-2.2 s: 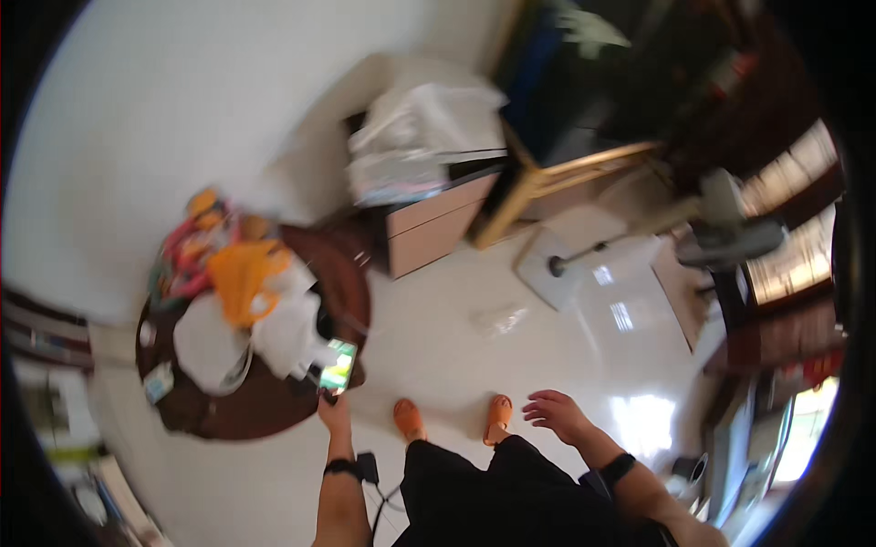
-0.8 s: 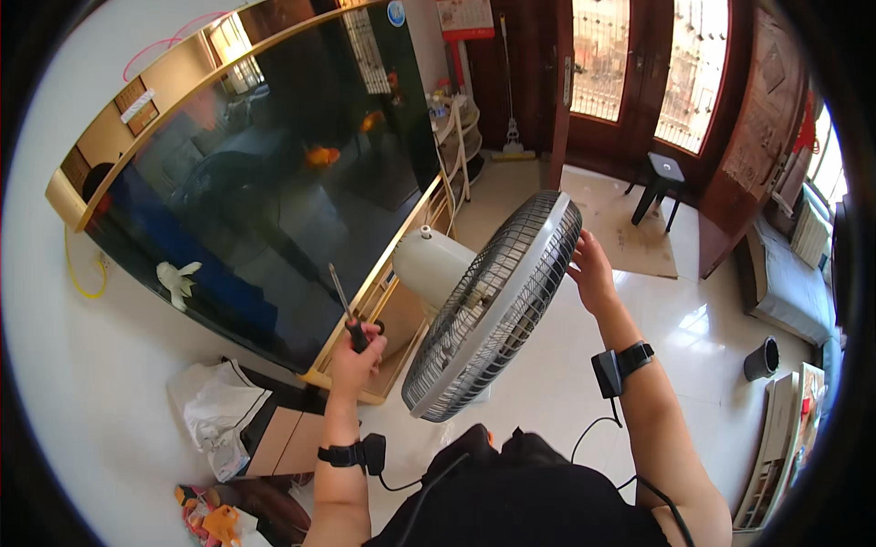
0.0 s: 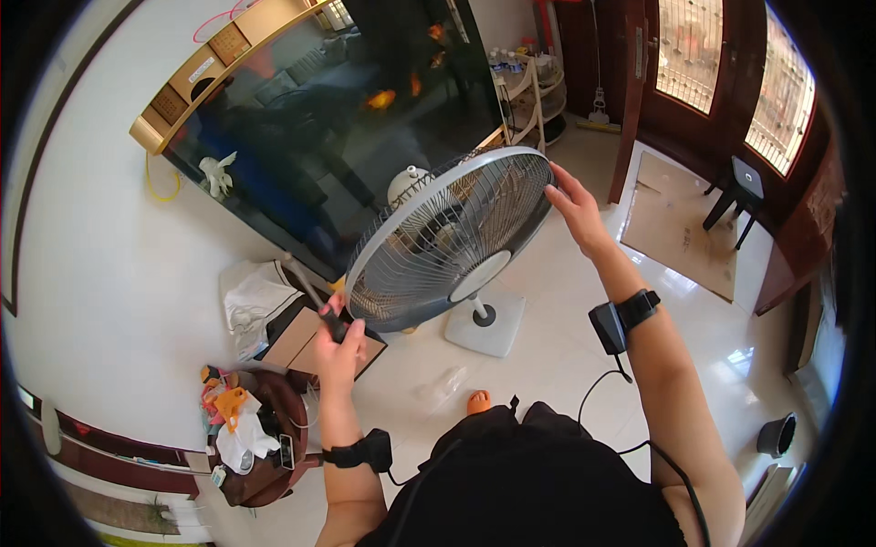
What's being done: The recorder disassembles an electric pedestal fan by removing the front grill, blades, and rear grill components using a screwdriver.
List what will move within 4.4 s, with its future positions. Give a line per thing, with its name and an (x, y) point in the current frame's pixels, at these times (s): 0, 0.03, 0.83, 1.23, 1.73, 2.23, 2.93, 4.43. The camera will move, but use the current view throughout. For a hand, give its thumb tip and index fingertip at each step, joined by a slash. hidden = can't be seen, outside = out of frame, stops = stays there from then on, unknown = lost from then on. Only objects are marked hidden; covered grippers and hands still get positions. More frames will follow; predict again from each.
black and red screwdriver: (326, 312) (330, 312) (316, 278) (306, 303) (311, 329) (323, 322) (395, 361) (455, 313)
grey pedestal fan: (445, 246) (443, 247) (442, 242) (432, 245) (433, 254) (437, 252) (447, 257) (451, 263)
left hand: (354, 324)/(338, 297) (356, 321)/(339, 296) (340, 289)/(325, 265) (328, 302)/(310, 281) (329, 322)/(310, 306) (351, 326)/(332, 307) (418, 356)/(415, 351) (465, 321)/(457, 313)
right hand: (549, 190)/(551, 167) (546, 190)/(549, 167) (562, 226)/(563, 191) (553, 210)/(538, 212) (541, 207)/(525, 210) (542, 213)/(518, 223) (541, 232)/(521, 234) (479, 250)/(474, 250)

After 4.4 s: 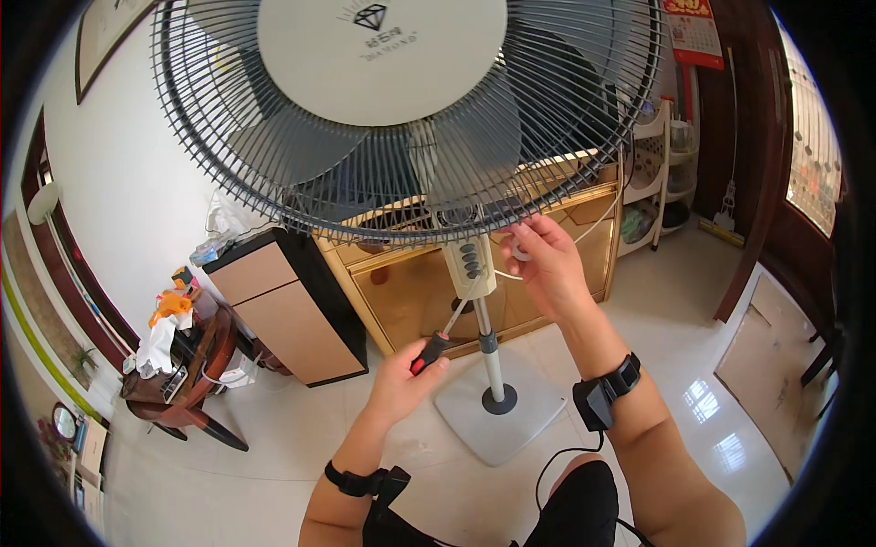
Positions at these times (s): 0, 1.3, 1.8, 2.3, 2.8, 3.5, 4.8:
black and red screwdriver: (437, 343) (431, 255) (426, 256) (426, 263) (422, 274) (427, 269) (432, 267)
left hand: (444, 364)/(442, 347) (414, 275)/(422, 246) (410, 268)/(426, 256) (412, 272)/(429, 265) (409, 296)/(404, 267) (407, 279)/(408, 260) (396, 286)/(396, 277)

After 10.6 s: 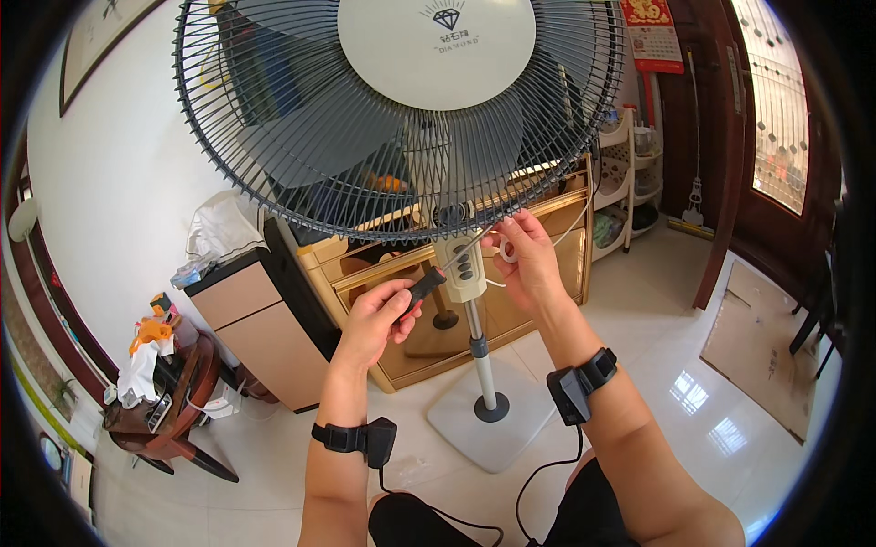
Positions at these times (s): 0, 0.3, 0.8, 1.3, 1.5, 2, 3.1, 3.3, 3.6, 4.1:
black and red screwdriver: (434, 278) (428, 274) (424, 269) stops
left hand: (405, 292)/(417, 285) (412, 298)/(406, 270) (388, 275)/(398, 272) (400, 284)/(399, 281) (401, 286)/(392, 267) (413, 288)/(406, 279) (411, 288)/(399, 262) (408, 291)/(396, 266) (386, 271)/(401, 271) (399, 282)/(396, 272)

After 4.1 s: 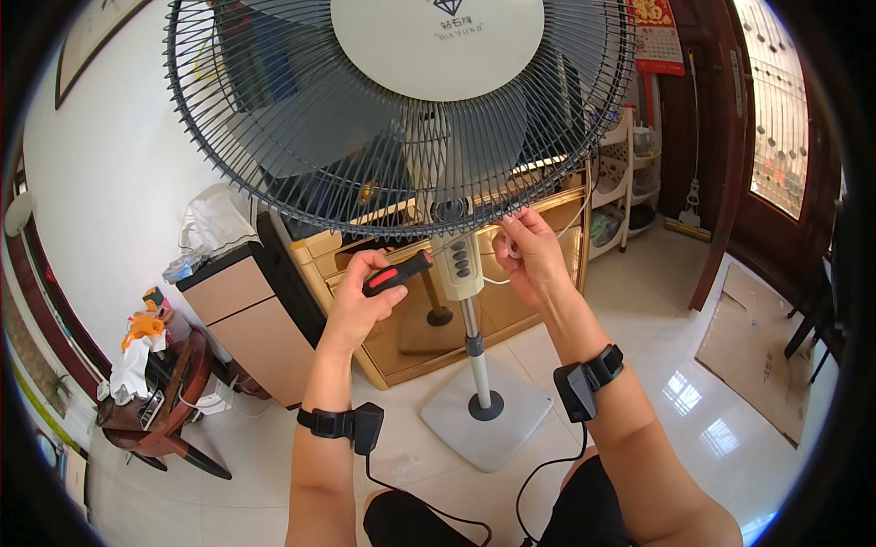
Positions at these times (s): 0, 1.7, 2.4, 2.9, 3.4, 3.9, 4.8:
black and red screwdriver: (419, 261) (423, 270) (208, 173) (202, 169) (191, 160) (202, 120) (618, 294)
round wire front fan grill: (427, 34) (427, 34) (431, 40) (430, 30) (423, 23) outside (648, 314)
small white ring: (513, 249) (515, 247) (543, 221) (563, 203) (560, 194) (606, 190) hidden
left hand: (394, 279)/(390, 269) (399, 289)/(406, 291) (242, 171)/(238, 162) (232, 162)/(238, 161) (225, 153)/(230, 159) (234, 117)/(230, 117) (615, 322)/(611, 295)
right hand: (505, 216)/(508, 220) (508, 214)/(508, 215) (510, 213)/(512, 207) (578, 172)/(563, 164) (576, 148)/(559, 158) (623, 145)/(606, 153) (610, 365)/(603, 371)

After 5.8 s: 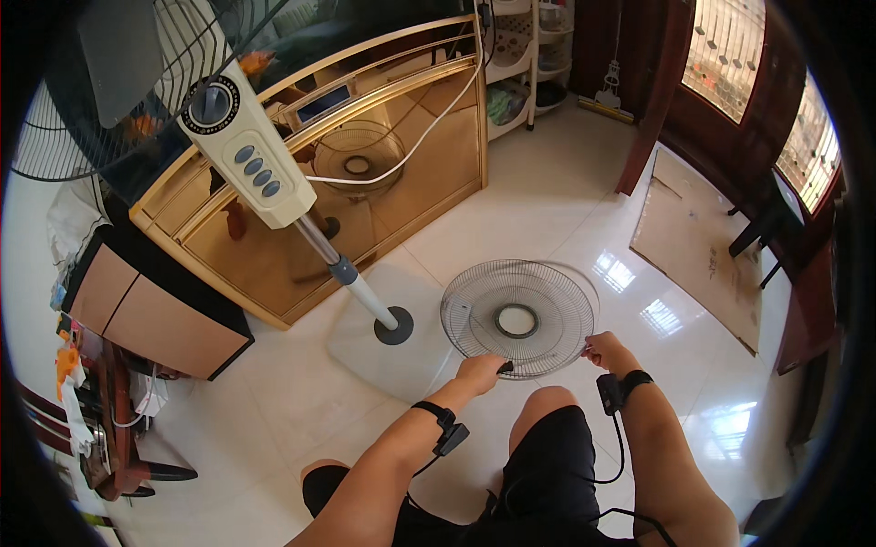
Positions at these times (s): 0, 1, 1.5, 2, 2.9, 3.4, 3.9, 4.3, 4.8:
black and red screwdriver: (505, 366) (157, 361) hidden hidden hidden hidden hidden hidden hidden
round wire front fan grill: (516, 319) (533, 376) stops
left hand: (497, 374)/(501, 368) (199, 285)/(169, 263) unknown
right hand: (588, 336)/(586, 346) (218, 237)/(211, 219) unknown

